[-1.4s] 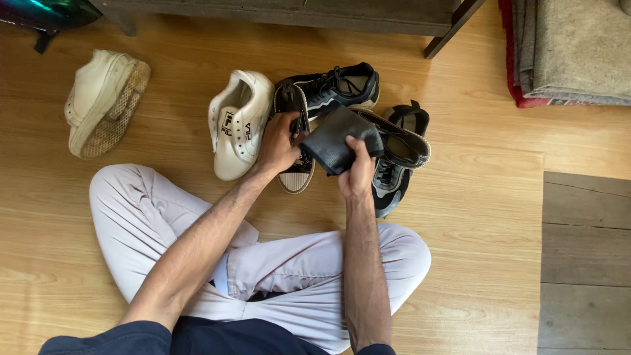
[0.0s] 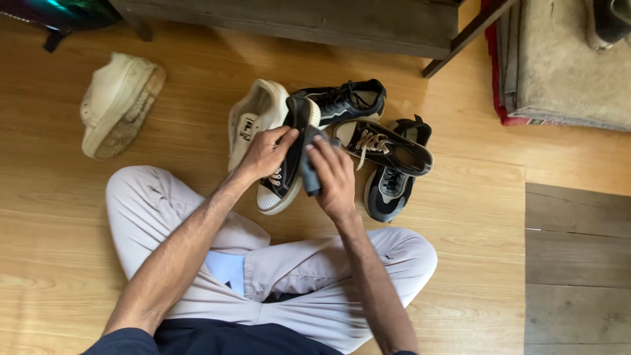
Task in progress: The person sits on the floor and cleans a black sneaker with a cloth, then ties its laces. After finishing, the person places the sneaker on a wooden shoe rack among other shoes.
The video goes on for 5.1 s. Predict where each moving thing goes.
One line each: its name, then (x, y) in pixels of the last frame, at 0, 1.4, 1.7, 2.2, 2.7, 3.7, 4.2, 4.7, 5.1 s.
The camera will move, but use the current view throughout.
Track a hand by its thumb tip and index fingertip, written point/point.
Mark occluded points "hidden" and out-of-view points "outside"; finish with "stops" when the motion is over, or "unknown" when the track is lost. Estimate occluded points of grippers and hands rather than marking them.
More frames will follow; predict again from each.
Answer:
black canvas sneaker with white toe cap: (289, 158) (215, 140) (224, 149) (233, 174) (238, 175) (249, 157) (248, 153) (251, 171) (248, 173)
dark folded cloth: (314, 160) (223, 158) (240, 145) (272, 129) (274, 144) (265, 170) (265, 165) (285, 139) (284, 136)
left hand: (295, 132)/(293, 146) (198, 104)/(207, 125) (216, 114)/(221, 134) (246, 145)/(237, 163) (250, 144)/(242, 163) (245, 122)/(242, 143) (238, 117)/(241, 138) (261, 137)/(252, 157) (259, 143)/(248, 161)
right hand: (316, 163)/(306, 145) (223, 165)/(211, 155) (242, 151)/(227, 135) (275, 135)/(257, 120) (270, 143)/(254, 130) (262, 174)/(251, 157) (263, 171)/(249, 159) (284, 138)/(276, 121) (283, 141)/(273, 119)

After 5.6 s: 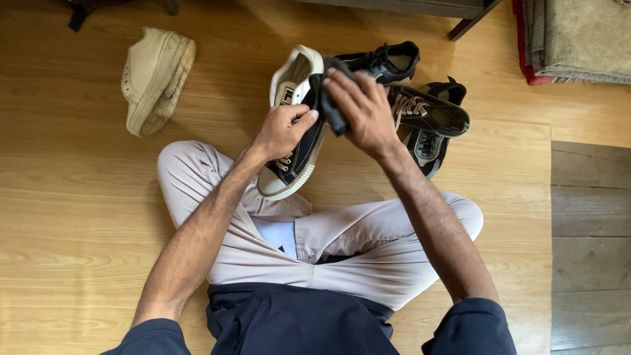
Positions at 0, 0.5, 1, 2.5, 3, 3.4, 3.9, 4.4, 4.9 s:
black canvas sneaker with white toe cap: (300, 141) (294, 141) (230, 120) (142, 129) (237, 101) (296, 106) (312, 114) (317, 124) (322, 143)
dark folded cloth: (335, 98) (321, 100) (225, 78) (124, 112) (249, 64) (342, 104) (370, 120) (388, 106) (388, 106)
left hand: (315, 112)/(303, 131) (305, 107)/(285, 123) (226, 80)/(216, 104) (117, 104)/(134, 109) (224, 65)/(212, 90) (277, 75)/(278, 94) (320, 130)/(313, 110) (320, 146)/(312, 118) (320, 151)/(319, 133)
right hand: (335, 102)/(326, 80) (324, 106)/(316, 83) (246, 86)/(230, 61) (165, 98)/(155, 84) (266, 67)/(255, 42) (343, 113)/(343, 92) (361, 123)/(373, 106) (343, 134)/(347, 118) (340, 147)/(340, 140)

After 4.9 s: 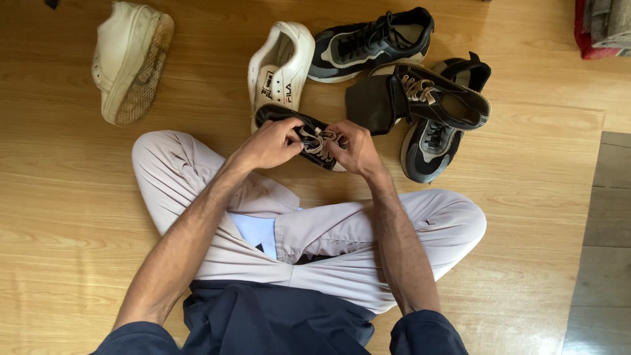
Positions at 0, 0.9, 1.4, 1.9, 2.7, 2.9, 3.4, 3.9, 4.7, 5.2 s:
left hand: (300, 146)/(303, 124) (306, 159)/(299, 158) (301, 163)/(295, 159) (287, 140)/(280, 124) (300, 132)/(302, 124) (310, 150)/(305, 139) (311, 160)/(309, 150) (313, 158)/(305, 155) (305, 161)/(317, 121) (314, 141)/(326, 98)
right hand: (327, 141)/(327, 132) (330, 134)/(324, 119) (322, 130)/(318, 127) (329, 125)/(329, 114) (320, 134)/(325, 135) (329, 108)/(327, 113) (336, 120)/(338, 107) (331, 152)/(333, 143) (332, 153)/(327, 136) (332, 153)/(329, 131)

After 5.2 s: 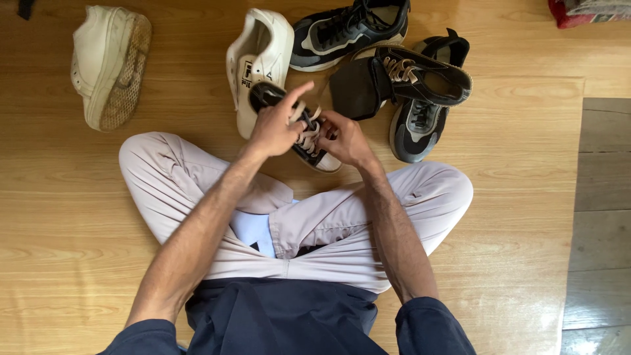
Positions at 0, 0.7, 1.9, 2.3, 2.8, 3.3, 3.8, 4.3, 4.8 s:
black canvas sneaker with white toe cap: (298, 125) (293, 104) (317, 125) (319, 127) (319, 131) (322, 130) (320, 131) stops
left hand: (302, 128)/(310, 84) (300, 99)/(298, 60) (303, 123)/(298, 109) (314, 104)/(311, 103) (322, 119)/(328, 117) (328, 116)/(330, 116) (328, 119)/(317, 116) (329, 112)/(323, 116) (320, 114)/(320, 107)
right hand: (322, 140)/(317, 119) (339, 112)/(334, 110) (342, 120)/(339, 113) (339, 120)/(342, 120) (334, 120)/(336, 125) (338, 126)/(340, 130) (342, 122)/(340, 116) stops

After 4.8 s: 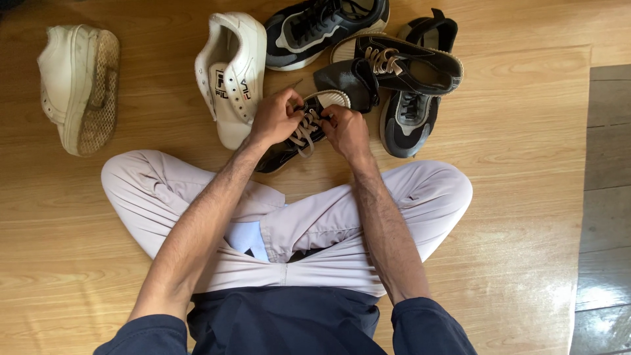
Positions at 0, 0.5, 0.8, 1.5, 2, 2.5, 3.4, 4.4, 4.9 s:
left hand: (302, 116)/(301, 109) (304, 117)/(299, 124) (298, 114)/(303, 119) (303, 113)/(299, 117) (301, 114)/(299, 116) (308, 127)/(304, 121) (302, 122)/(302, 114) (295, 142)/(275, 155) (293, 120)/(282, 124)

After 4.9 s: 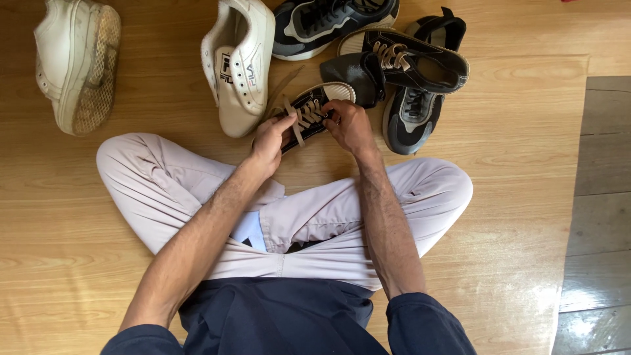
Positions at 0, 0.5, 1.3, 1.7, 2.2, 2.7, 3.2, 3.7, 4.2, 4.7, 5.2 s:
black canvas sneaker with white toe cap: (303, 118) (303, 113) (304, 110) (305, 110) (307, 111) (312, 109) (309, 95) (310, 104) (311, 104) (312, 109) (308, 113)
left hand: (300, 111)/(287, 115) (296, 112)/(281, 114) (293, 113)/(285, 120) (293, 114)/(286, 119) (306, 119)/(286, 122) (308, 121)/(289, 123) (297, 107)/(282, 116) (303, 112)/(286, 121) (274, 96)/(284, 100) (285, 110)/(283, 94) (281, 113)/(278, 109)
right hand: (328, 121)/(323, 112) (315, 121)/(312, 114) (314, 115)/(312, 110) (313, 119)/(312, 116) (337, 96)/(333, 91) (338, 96)/(337, 92) (315, 105)/(313, 99) (321, 116)/(318, 113) (303, 131)/(306, 127) (354, 82)/(340, 81) (348, 86)/(342, 77)

